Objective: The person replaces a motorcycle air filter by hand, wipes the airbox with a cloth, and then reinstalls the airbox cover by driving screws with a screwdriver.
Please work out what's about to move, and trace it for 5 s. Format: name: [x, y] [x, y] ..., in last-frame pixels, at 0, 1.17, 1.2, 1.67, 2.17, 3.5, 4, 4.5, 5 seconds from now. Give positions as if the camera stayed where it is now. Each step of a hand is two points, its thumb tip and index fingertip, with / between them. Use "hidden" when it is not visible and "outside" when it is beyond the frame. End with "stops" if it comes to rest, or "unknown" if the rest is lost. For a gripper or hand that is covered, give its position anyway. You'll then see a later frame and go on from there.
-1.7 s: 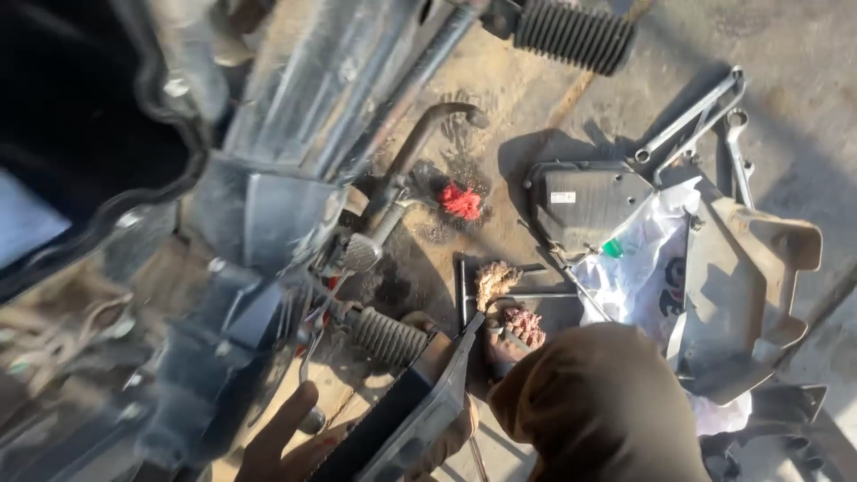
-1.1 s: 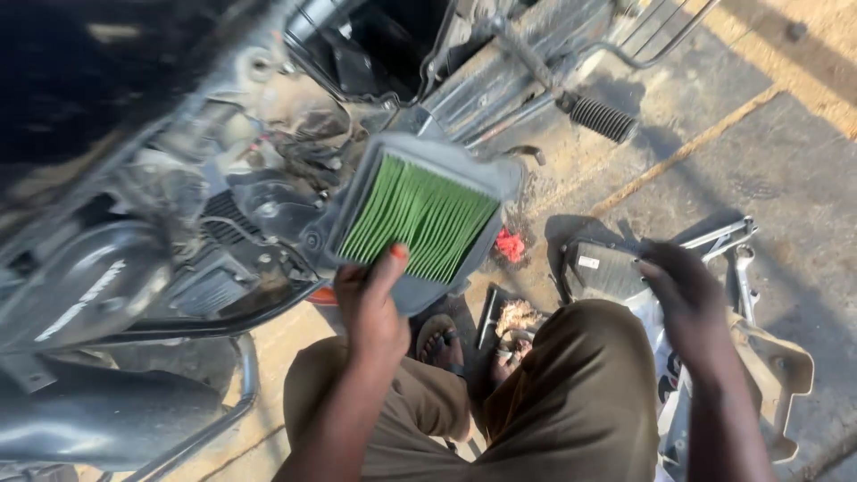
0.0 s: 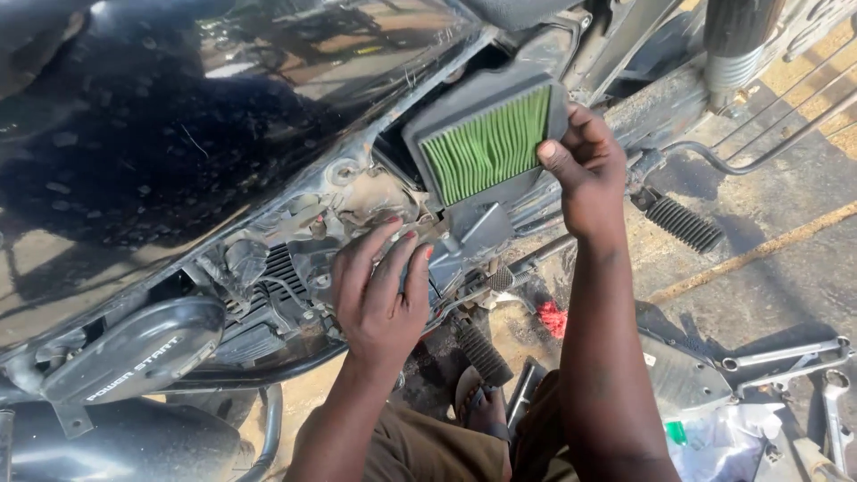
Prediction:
green pleated air filter: [485, 141] [507, 157] [509, 154] [485, 134] [480, 144] hidden hidden hidden hidden
black plastic airbox cover: [680, 378] [680, 378] [680, 378] [680, 378] [680, 378] [680, 378] [680, 378] [655, 377] [792, 417]
left hand: [427, 250]/[410, 234] [473, 143]/[461, 117] [472, 150]/[462, 120] [480, 217]/[469, 160] [434, 217]/[458, 172] unknown
right hand: [544, 149]/[555, 106] [518, 175]/[585, 96] [517, 174]/[584, 96] [489, 164]/[543, 119] [480, 201]/[532, 135] outside outside [638, 398]/[631, 395] [756, 474]/[737, 450]

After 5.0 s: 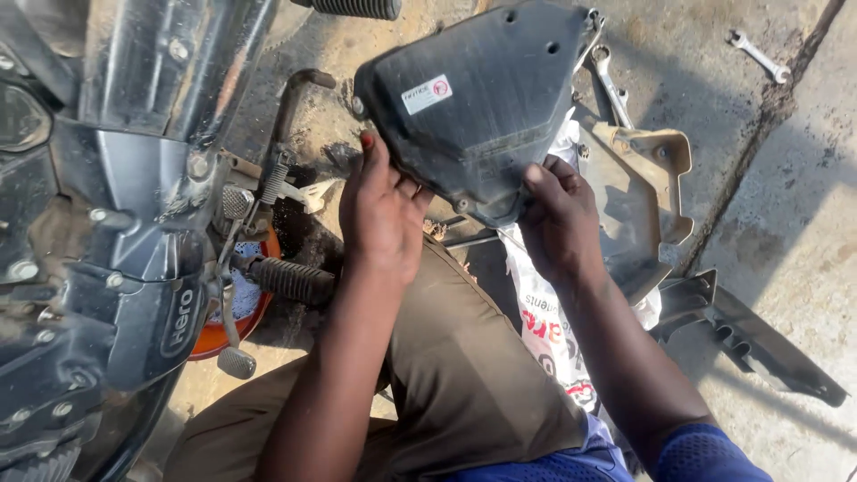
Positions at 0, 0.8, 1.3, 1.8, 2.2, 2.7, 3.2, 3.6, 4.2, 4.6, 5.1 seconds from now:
black plastic airbox cover: [475, 104] [425, 131] [426, 131] [418, 133] [409, 88] [433, 123] [402, 88] [429, 94] [540, 92] [487, 35] [466, 39]
pink cleaning rag: [468, 265] [475, 257] [410, 103] [413, 62] [442, 160] [492, 7] [512, 30] [520, 138] [595, 37] outside outside
left hand: [369, 145]/[388, 133] [346, 135]/[384, 117] [339, 120]/[377, 101] [344, 120]/[383, 105] [311, 128]/[346, 92] [320, 131]/[351, 95] [292, 136]/[325, 95] [315, 138]/[356, 99] [428, 210]/[410, 64] [374, 141]/[362, 65] [331, 159]/[305, 65]
right hand: [544, 173]/[526, 164] [496, 245]/[489, 239] [440, 122]/[420, 90] [410, 71]/[401, 22] [451, 142]/[438, 122] [478, 12]/[480, 8] [516, 46]/[505, 29] [530, 132]/[508, 124] [623, 18]/[534, 26] [514, 14]/outside [452, 22]/outside

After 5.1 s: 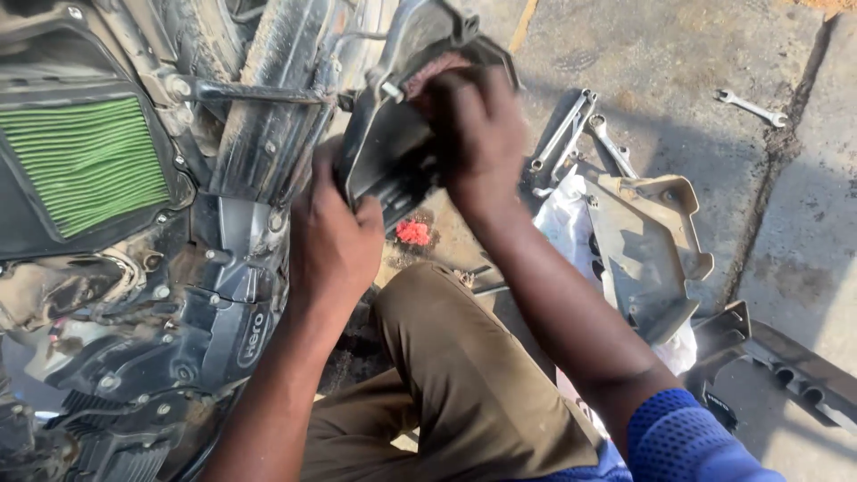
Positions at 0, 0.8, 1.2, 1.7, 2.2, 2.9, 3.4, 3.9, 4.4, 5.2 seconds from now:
black plastic airbox cover: [422, 114] [405, 89] [396, 128] [389, 132] [408, 122] [377, 134] [424, 144] [378, 155] [371, 154] [406, 208]
pink cleaning rag: [435, 75] [348, 131] [420, 137] [440, 121] [408, 144] [434, 130] [403, 162] [442, 123] [448, 139] [518, 203]
left hand: [352, 193]/[337, 136] [332, 190]/[311, 130] [334, 190]/[314, 131] [332, 189]/[311, 133] [337, 188]/[323, 133] [306, 202]/[289, 143] [348, 216]/[337, 157] [321, 222]/[311, 165] [310, 217]/[293, 163] [355, 215]/[354, 205]
right hand: [428, 105]/[433, 85] [373, 154]/[377, 127] [438, 143]/[415, 143] [437, 149]/[429, 133] [396, 193]/[396, 172] [423, 193]/[414, 170] [385, 219]/[362, 218] [375, 186]/[386, 132] [429, 181]/[432, 144] [545, 179]/[522, 178]

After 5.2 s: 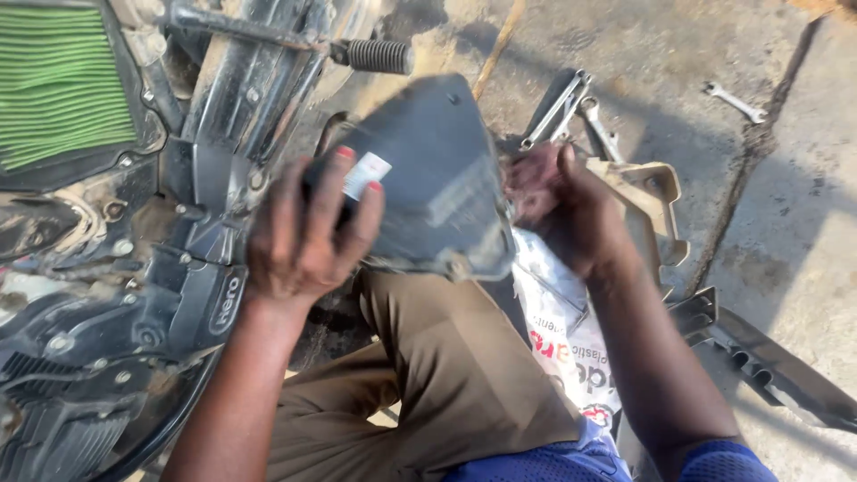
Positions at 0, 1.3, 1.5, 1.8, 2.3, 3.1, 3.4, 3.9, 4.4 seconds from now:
black plastic airbox cover: [418, 181] [372, 102] [377, 119] [418, 173] [458, 181] [474, 157] [445, 116] [367, 150] [173, 235]
pink cleaning rag: [533, 185] [475, 229] [483, 202] [504, 123] [523, 89] [417, 120] [450, 200] hidden hidden
left hand: [359, 184]/[361, 172] [251, 179]/[290, 127] [255, 192]/[289, 139] [335, 196]/[354, 175] [397, 201]/[409, 192] [406, 166]/[427, 179] [336, 152]/[367, 131] [238, 205]/[266, 167] [41, 410]/[98, 376]
right hand: [566, 160]/[539, 158] [490, 241]/[506, 184] [542, 199]/[533, 200] [619, 94]/[639, 30] [513, 143]/[512, 132] [463, 155]/[450, 109] [459, 247]/[444, 216] [496, 259]/[494, 261] [468, 259]/[467, 259]

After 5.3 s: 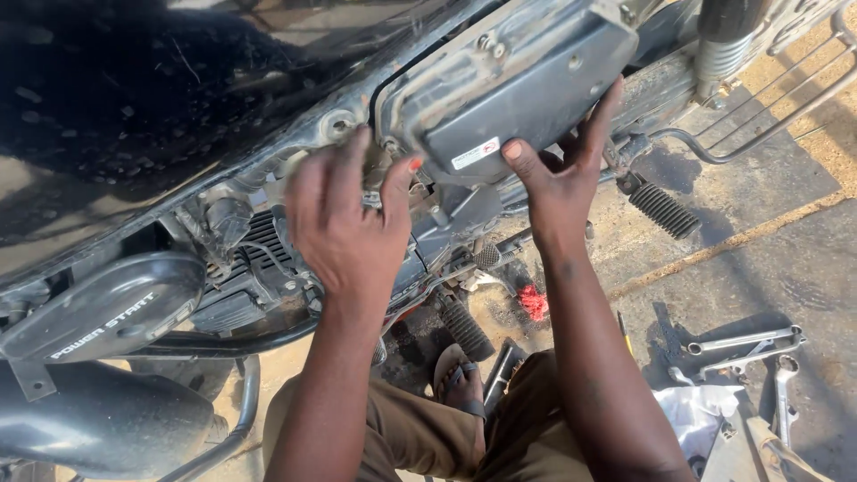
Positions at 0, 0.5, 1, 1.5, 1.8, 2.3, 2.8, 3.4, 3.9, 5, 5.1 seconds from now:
black plastic airbox cover: [512, 83] [508, 73] [495, 97] stops
green-handled screwdriver: [625, 337] [625, 337] [625, 337] [625, 337] [625, 337] [625, 337] [706, 318] [628, 254] [625, 247] [603, 237] [597, 241]
left hand: [406, 164]/[353, 137] [417, 169]/[286, 152] [455, 163]/[302, 165] [463, 182]/[334, 166] [551, 270]/[484, 223] [453, 280]/[427, 260] [538, 212]/[545, 198] [541, 167]/[550, 153] [542, 161]/[551, 141] [577, 217]/[596, 198] [574, 213]/[582, 203]
right hand: [509, 147]/[629, 84] [500, 148]/[620, 67] [615, 96]/[709, 39] unknown

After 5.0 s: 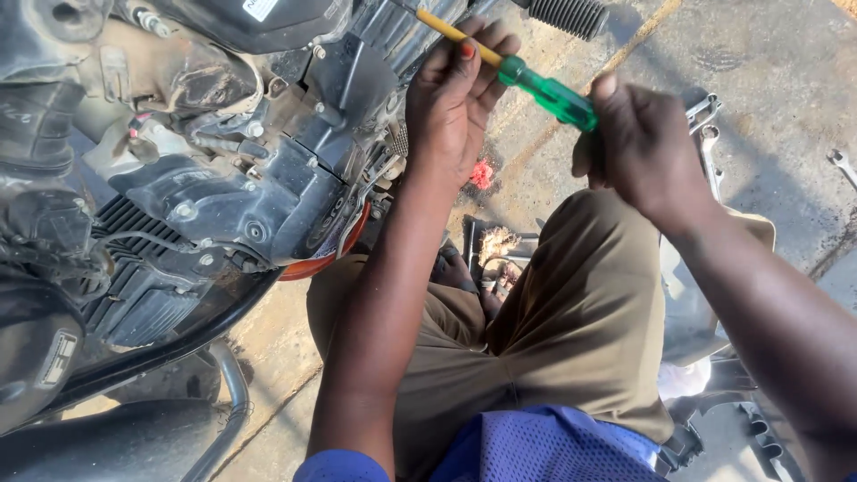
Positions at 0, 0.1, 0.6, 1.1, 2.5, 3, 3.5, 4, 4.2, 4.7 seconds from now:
left hand: [470, 53]/[484, 22] [468, 53]/[474, 38] [480, 33]/[490, 22] [479, 39]/[485, 27] [482, 39]/[489, 36] [475, 43]/[485, 22] [473, 40]/[484, 18] [476, 40]/[490, 24] [474, 31]/[480, 24] [468, 36]/[475, 24]
right hand: [595, 103]/[594, 120] [575, 125]/[598, 107] [603, 95]/[598, 110] [578, 140]/[606, 75] [579, 135]/[594, 96] [603, 93]/[574, 123] [590, 95]/[589, 96] [560, 120]/[595, 60] [587, 102]/[579, 110] [570, 111]/[578, 96]

